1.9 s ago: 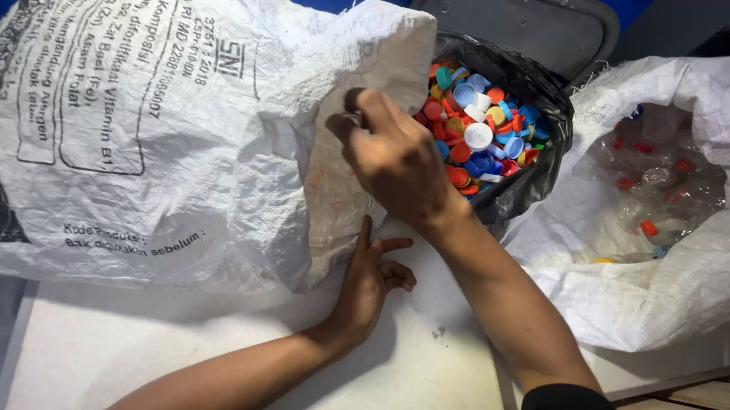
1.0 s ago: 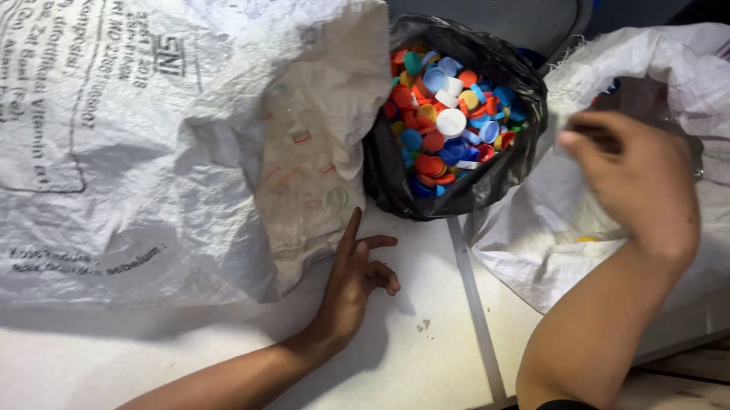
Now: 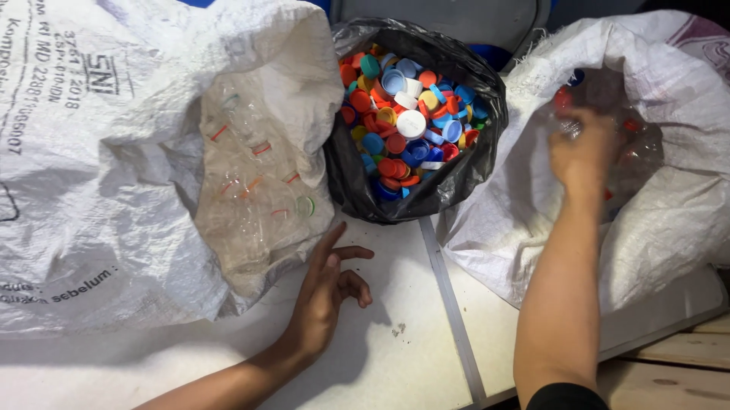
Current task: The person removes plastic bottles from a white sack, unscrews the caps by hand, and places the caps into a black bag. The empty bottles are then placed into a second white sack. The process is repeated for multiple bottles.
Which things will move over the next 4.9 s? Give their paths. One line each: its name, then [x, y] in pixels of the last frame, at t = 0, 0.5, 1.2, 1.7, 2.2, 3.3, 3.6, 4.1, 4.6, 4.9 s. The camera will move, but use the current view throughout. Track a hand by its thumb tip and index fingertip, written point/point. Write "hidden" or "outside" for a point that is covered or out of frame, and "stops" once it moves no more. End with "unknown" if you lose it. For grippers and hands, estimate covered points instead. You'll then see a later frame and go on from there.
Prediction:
small clear plastic bottle: [569, 128] [346, 235] [350, 294] [355, 300] [357, 296] hidden hidden hidden hidden hidden
small orange bottle cap: [562, 100] [314, 221] [346, 241] [366, 237] hidden hidden hidden hidden hidden hidden
left hand: [332, 257]/[344, 226] [337, 267]/[362, 256] [338, 270]/[366, 277] [340, 268]/[368, 305] [341, 270]/[372, 296] [338, 261]/[309, 228] [336, 258]/[321, 223] [343, 264]/[330, 225] [351, 272]/[347, 235] [352, 273]/[349, 235]
right hand: [557, 134]/[564, 116] [368, 257]/[372, 230] [332, 257]/[345, 243] [388, 248]/[378, 244] [369, 269]/[343, 229] [245, 132]/[258, 133] [221, 140]/[233, 133] [369, 112]/[368, 95] [625, 128]/[620, 123] [625, 130]/[626, 131]

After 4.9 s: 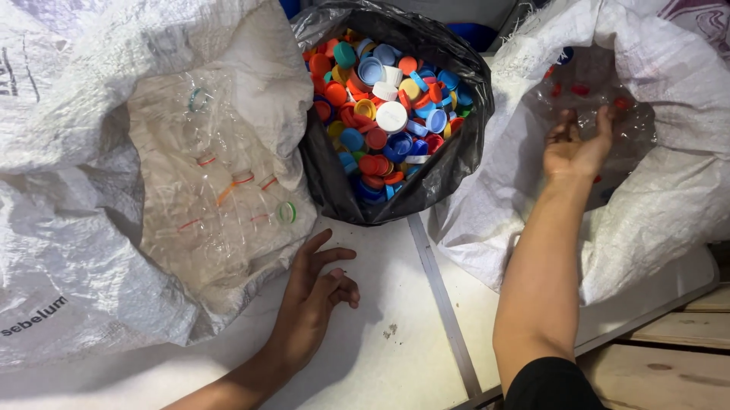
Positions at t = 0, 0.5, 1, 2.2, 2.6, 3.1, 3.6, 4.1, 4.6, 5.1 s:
small clear plastic bottle: [587, 121] [517, 96] [285, 257] [326, 278] [326, 282] [328, 277] [332, 265] [321, 268] hidden hidden
small orange bottle cap: hidden [483, 46] [256, 215] [339, 245] [336, 245] [339, 242] [362, 138] hidden hidden hidden
left hand: [337, 273]/[331, 233] [344, 271]/[346, 238] [311, 266]/[321, 241] [346, 285]/[358, 279] [343, 293]/[361, 279] [333, 279]/[346, 298] [319, 272]/[344, 297] [297, 275]/[326, 238] [284, 249]/[290, 220] [287, 246]/[294, 217]
right hand: [608, 109]/[610, 109] [511, 167]/[508, 135] [319, 340]/[335, 322] [339, 258]/[329, 238] [339, 259]/[327, 244] [315, 253]/[353, 243] [376, 182]/[362, 140] [331, 271]/[324, 242] [195, 122]/[196, 91] [209, 133]/[197, 121]

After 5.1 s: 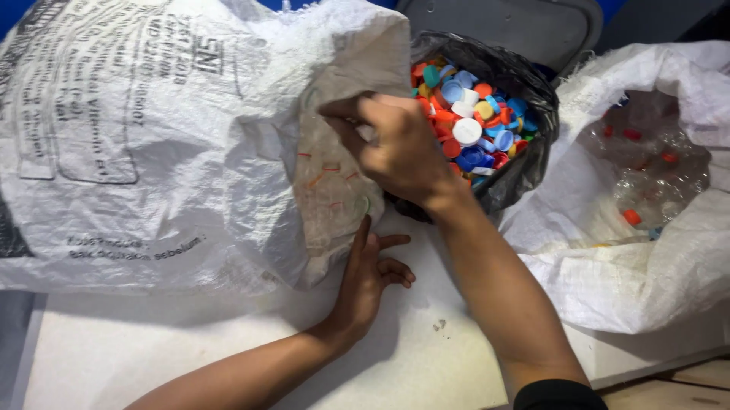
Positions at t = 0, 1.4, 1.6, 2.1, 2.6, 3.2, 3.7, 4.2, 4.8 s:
small clear plastic bottle: hidden hidden [560, 209] [559, 210] [598, 230] [571, 228] [504, 223] [420, 279] [414, 284]
small orange bottle cap: hidden hidden [582, 234] [600, 222] [554, 229] [525, 229] [451, 220] [425, 230] [440, 245]
left hand: [370, 236]/[369, 212] [389, 246]/[402, 231] [390, 246]/[404, 230] [390, 245]/[403, 232] [406, 255]/[407, 235] [408, 260]/[409, 238] [407, 263]/[426, 260] [417, 271]/[411, 245] [416, 272]/[420, 264]
right hand: [340, 123]/[332, 111] [573, 196]/[569, 183] [587, 172]/[590, 155] [582, 228]/[576, 203] [624, 182]/[656, 145] [570, 222]/[570, 203] [525, 249]/[523, 219] [430, 245]/[430, 225] [421, 251]/[441, 239]

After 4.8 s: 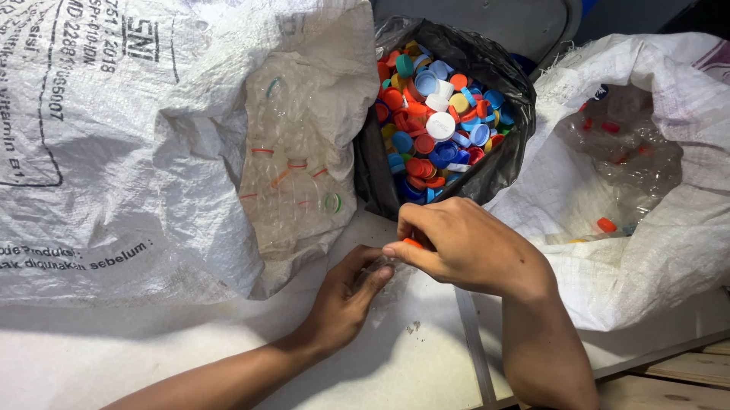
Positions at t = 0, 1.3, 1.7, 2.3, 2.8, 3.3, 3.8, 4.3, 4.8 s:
small clear plastic bottle: [386, 285] [361, 149] hidden hidden hidden hidden hidden hidden hidden
large clear plastic bottle: hidden hidden hidden hidden hidden hidden hidden [573, 172] [436, 234]
wide orange bottle cap: [607, 225] [607, 225] [607, 225] [607, 225] [593, 204] [582, 187] [606, 172] [664, 136] [506, 185]
left hand: [389, 272]/[394, 263] [355, 246]/[333, 214] [357, 246]/[341, 211] [365, 256]/[345, 215] [374, 267]/[367, 225] [378, 266]/[372, 225] [381, 265]/[376, 226] [397, 277]/[384, 226] [409, 308]/[376, 223]
right hand: [389, 251]/[412, 238] [393, 182]/[399, 148] [248, 129]/[248, 110] [326, 160]/[309, 145] [576, 199]/[599, 192] [555, 196]/[574, 184] [557, 189]/[570, 180] [629, 157]/[653, 129] [465, 155]/[511, 182]

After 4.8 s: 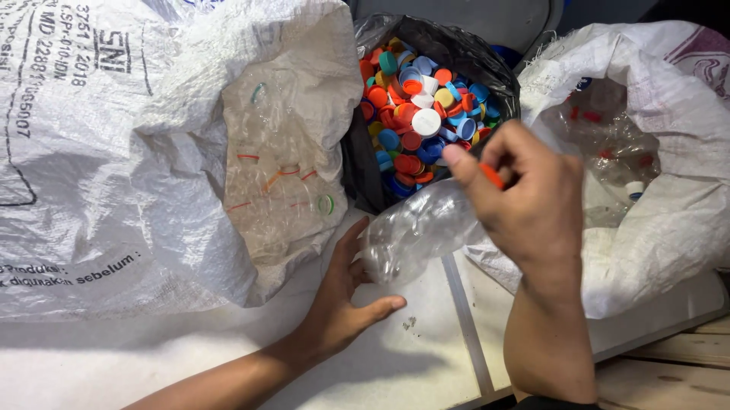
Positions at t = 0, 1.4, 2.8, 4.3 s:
large clear plastic bottle: [424, 228] [404, 251] hidden hidden
wide orange bottle cap: [490, 175] [441, 40] hidden hidden
yellow bottle cap: [569, 227] [569, 227] [569, 227] [556, 156]
white woven sack with black print: [123, 157] [123, 157] [104, 163] [115, 164]
left hand: [402, 304]/[366, 220] [336, 257]/[388, 268] [217, 199]/[168, 153] [422, 316]/[423, 273]
right hand: [450, 148]/[497, 173] [504, 117]/[533, 49] [254, 197]/[252, 153] [543, 174]/[542, 144]

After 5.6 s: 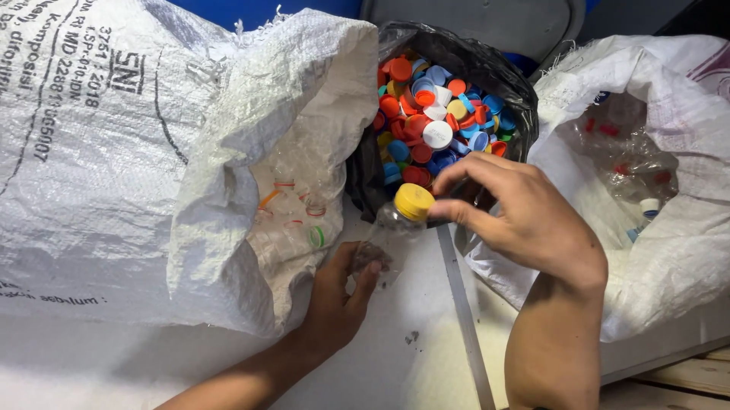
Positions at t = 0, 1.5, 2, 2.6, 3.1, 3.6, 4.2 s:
clear bottle with yellow neck ring: [386, 241] [398, 266] [414, 252] [397, 246] [393, 250] [360, 178] hidden
yellow bottle cap: [414, 202] [440, 218] [465, 201] [491, 183] [428, 176] stops
left hand: [377, 265]/[378, 256] [370, 249]/[392, 259] [400, 291]/[397, 264] [346, 241]/[362, 271] [340, 237]/[366, 263] [367, 255]/[359, 219] [369, 253]/[358, 217]
right hand: [429, 216]/[437, 187] [408, 210]/[425, 218] [445, 182]/[457, 201] [469, 205]/[466, 166] [429, 271]/[408, 219] [326, 199]/[330, 155] [288, 198]/[283, 159]

